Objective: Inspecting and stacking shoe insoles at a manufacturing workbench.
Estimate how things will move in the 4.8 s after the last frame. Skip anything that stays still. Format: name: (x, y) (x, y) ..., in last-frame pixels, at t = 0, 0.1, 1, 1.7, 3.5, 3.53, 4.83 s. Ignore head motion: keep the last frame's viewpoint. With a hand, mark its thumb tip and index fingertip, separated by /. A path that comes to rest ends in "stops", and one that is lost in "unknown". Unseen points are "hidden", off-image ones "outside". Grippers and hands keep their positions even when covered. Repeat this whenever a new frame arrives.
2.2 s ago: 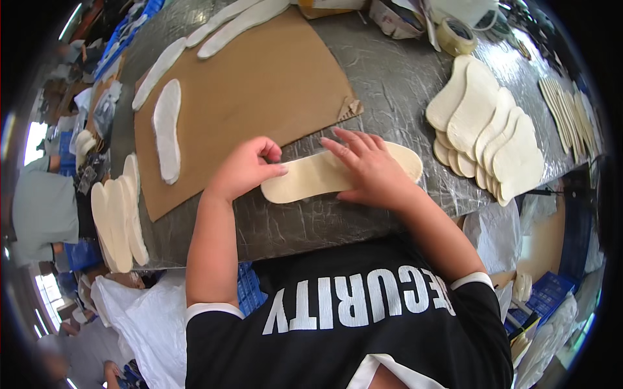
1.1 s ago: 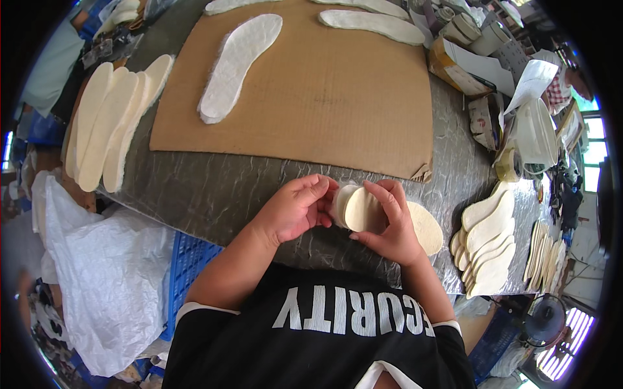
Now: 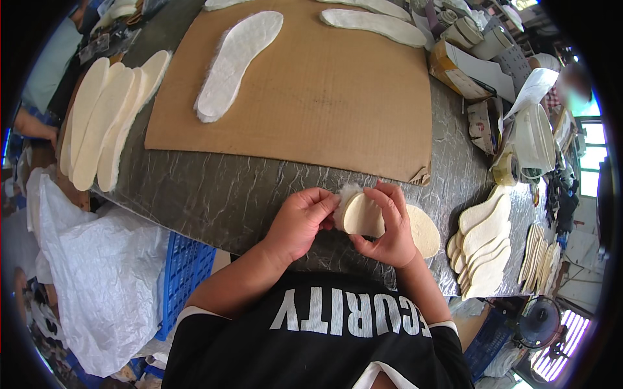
cream insole with fur lining: (378, 219) (378, 219) (378, 218) (379, 218) (355, 248) (352, 249) (348, 223)
left hand: (330, 195)/(338, 202) (332, 194)/(340, 201) (333, 193)/(338, 201) (335, 191)/(339, 200) (274, 247)/(272, 248) (274, 234)/(274, 238) (322, 214)/(323, 182)
right hand: (353, 235)/(367, 190) (354, 235)/(366, 189) (356, 235)/(367, 188) (356, 236)/(366, 189) (344, 256)/(345, 241) (345, 248)/(346, 235) (345, 236)/(357, 206)

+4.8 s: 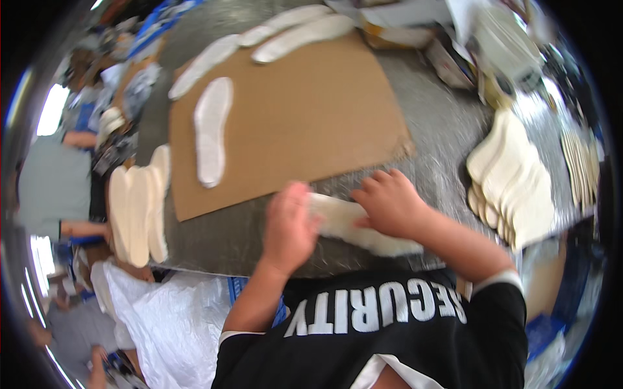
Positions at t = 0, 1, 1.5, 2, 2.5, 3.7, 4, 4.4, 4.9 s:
cream insole with fur lining: (355, 223) (374, 212) (153, 191) (137, 219) stops
white furry insole liner: (211, 129) (211, 129) (211, 129) (214, 125) (268, 134) (404, 230) (453, 245) stops
cream felt insole: (500, 160) (500, 160) (500, 160) (500, 160) (500, 160) (500, 160) (500, 160) (510, 158) (546, 172)
left hand: (327, 223)/(317, 197) (351, 241)/(352, 200) (155, 224)/(147, 214) (236, 156)/(205, 149) (271, 194)/(260, 174) (325, 254)/(328, 226) (331, 202)/(333, 194) (455, 191)/(466, 178) (488, 124)/(489, 148)
right hand: (356, 235)/(360, 204) (405, 241)/(412, 208) (427, 216)/(426, 203) (420, 209)/(422, 206) (420, 217)/(421, 207) (432, 235)/(439, 215) (477, 204)/(492, 188) (496, 180)/(497, 180) (499, 224)/(508, 221)

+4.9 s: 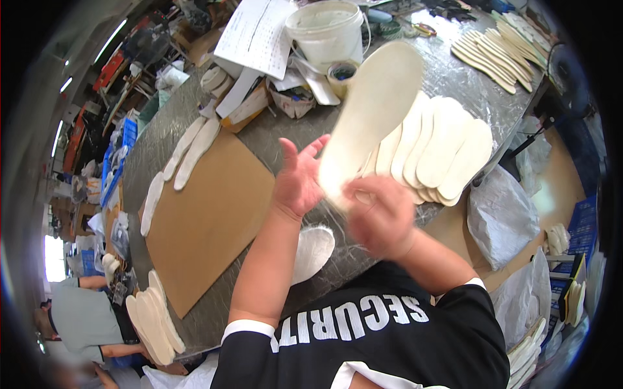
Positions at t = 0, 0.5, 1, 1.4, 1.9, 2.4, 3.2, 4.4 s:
cream felt insole: (370, 117) (213, 239) (282, 271) (284, 270) (284, 269) (285, 269) (289, 265) (288, 254)
left hand: (288, 140)/(336, 142) (218, 275)/(233, 242) (288, 306)/(263, 274) (287, 306)/(263, 274) (287, 305)/(263, 273) (287, 303)/(266, 271) (289, 298)/(269, 267) (282, 283)/(271, 253)
right hand: (352, 209)/(352, 202) (340, 250)/(334, 226) (346, 249)/(331, 239) (343, 249)/(326, 240) (343, 251)/(325, 240) (345, 252)/(326, 240) (345, 252)/(327, 237) (333, 253)/(328, 215)

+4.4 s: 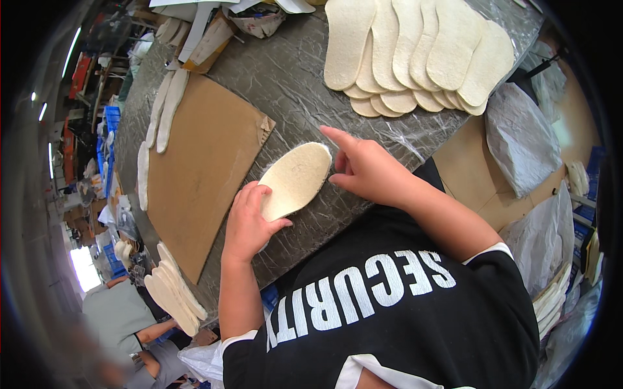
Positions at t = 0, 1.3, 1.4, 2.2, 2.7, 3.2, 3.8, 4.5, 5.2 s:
white furry insole liner: hidden (263, 184) (264, 183) (239, 204) (225, 216) (229, 215) (214, 218) (212, 219) (206, 218)
cream felt insole: (284, 191) (300, 199) (301, 198) (285, 198) (280, 188) (272, 195) (273, 194) (272, 194) (267, 196)
left hand: (286, 226)/(266, 193) (268, 225)/(260, 224) (269, 223)/(262, 223) (259, 228)/(255, 217) (245, 221)/(257, 220) (256, 215)/(260, 214) (248, 213)/(253, 209) (248, 211)/(254, 205) (244, 215)/(250, 214)
right hand: (336, 182)/(323, 137) (348, 214)/(294, 170) (347, 214)/(299, 165) (301, 221)/(254, 195) (284, 223)/(241, 188) (286, 218)/(240, 186) (288, 218)/(241, 190) (288, 215)/(241, 189) (295, 217)/(245, 190)

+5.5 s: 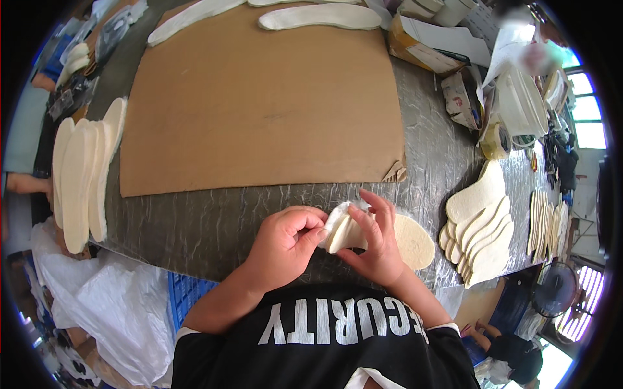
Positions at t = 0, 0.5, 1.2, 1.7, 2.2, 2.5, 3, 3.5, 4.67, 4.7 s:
white furry insole liner: (339, 216) (356, 222) (339, 230) (348, 248) (360, 276) (354, 270) (350, 242) (352, 245) (343, 242) (326, 228)
cream felt insole: (370, 235) (373, 237) (359, 248) (366, 243) (373, 274) (364, 259) hidden hidden hidden hidden
left hand: (324, 231)/(320, 232) (308, 246)/(308, 231) (313, 237)/(311, 220) (320, 233)/(311, 190) (325, 257)/(329, 240) (315, 251)/(313, 241) (320, 270)/(337, 221) (318, 262)/(334, 223) (309, 258)/(321, 218) (291, 252)/(294, 210)
right hand: (339, 250)/(349, 206) (338, 254)/(367, 205) (347, 244)/(352, 232) (351, 217)/(337, 220) (341, 243)/(325, 259) (360, 267)/(355, 260) (330, 284)/(344, 225) (393, 246)/(414, 223) (418, 226)/(411, 222) (418, 223)/(410, 219)

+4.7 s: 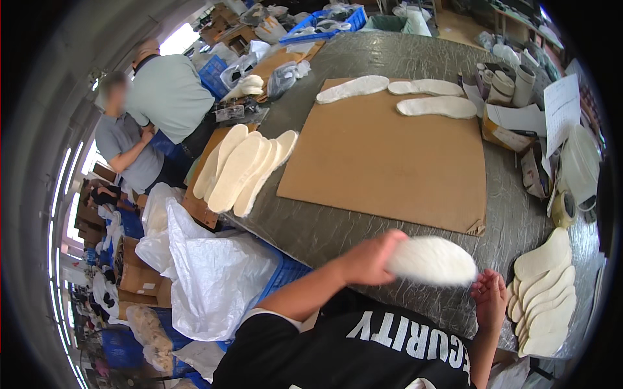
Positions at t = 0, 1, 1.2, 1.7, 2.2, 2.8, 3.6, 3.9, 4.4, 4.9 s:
cream felt insole: (543, 256) (543, 256) (543, 256) (554, 248) (554, 263) (420, 266) (411, 266) (411, 266) (404, 266) (397, 266)
white furry insole liner: (437, 106) (437, 106) (437, 106) (437, 106) (437, 106) (437, 106) (436, 109) (426, 133) (381, 186) (381, 186)
left hand: (390, 272)/(402, 238) (236, 169)/(223, 156) (257, 158)/(246, 143) (490, 311)/(507, 302) (519, 251)/(523, 255) (367, 259)/(375, 250) (394, 111)/(391, 112) (381, 156)/(381, 153) (313, 235)/(308, 233) (380, 287)/(402, 271)
right hand: (491, 278)/(486, 274) (522, 287)/(534, 281) (514, 277)/(530, 266) (539, 255)/(537, 257) (514, 287)/(519, 287) (465, 278)/(469, 267) (463, 279)/(466, 278) (465, 277)/(468, 275) (440, 266)/(446, 251) (437, 242)/(441, 225)

